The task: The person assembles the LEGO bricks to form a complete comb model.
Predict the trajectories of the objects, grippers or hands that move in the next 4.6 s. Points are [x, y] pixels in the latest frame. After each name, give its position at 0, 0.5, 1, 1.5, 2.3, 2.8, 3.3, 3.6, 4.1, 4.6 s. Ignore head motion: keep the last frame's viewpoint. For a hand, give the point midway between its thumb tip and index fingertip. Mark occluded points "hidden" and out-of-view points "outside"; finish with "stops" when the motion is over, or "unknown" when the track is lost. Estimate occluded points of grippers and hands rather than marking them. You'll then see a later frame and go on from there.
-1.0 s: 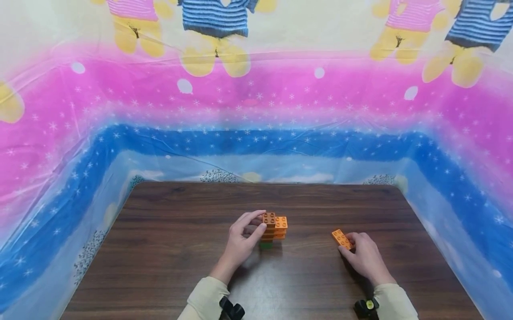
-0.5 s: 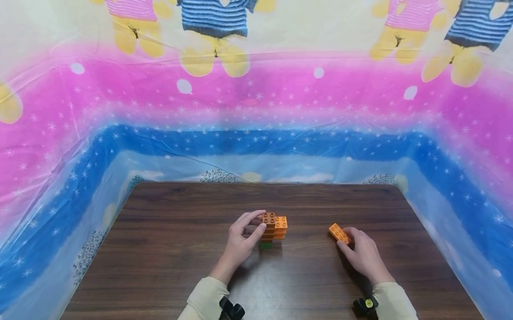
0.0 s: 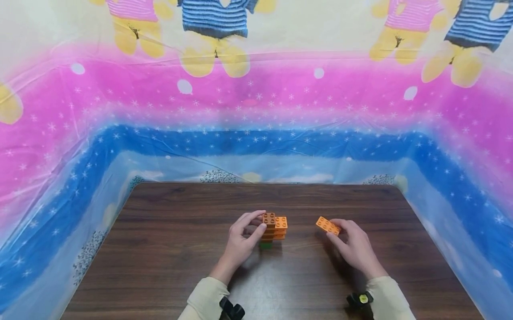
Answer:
orange 2x4 LEGO brick: [328, 226] [318, 220] [302, 213] [284, 214] [278, 216] stops
right hand: [321, 225] [312, 219] [298, 212] [281, 212] [274, 213] stops

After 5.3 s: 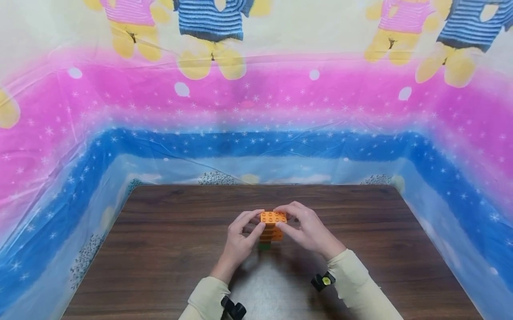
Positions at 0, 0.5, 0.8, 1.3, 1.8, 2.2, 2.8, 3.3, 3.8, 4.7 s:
orange 2x4 LEGO brick: [273, 217] [273, 217] [273, 217] [273, 218] [273, 218] [273, 218] [275, 216] [273, 208] [272, 206] [269, 212]
left hand: [259, 214] [259, 214] [257, 214] [243, 216] [253, 223] [255, 225] [256, 224] [256, 223] [255, 222] [256, 227]
right hand: [269, 216] [268, 216] [268, 215] [286, 215] [283, 219] [276, 223] [277, 219] [273, 217] [273, 219] [271, 227]

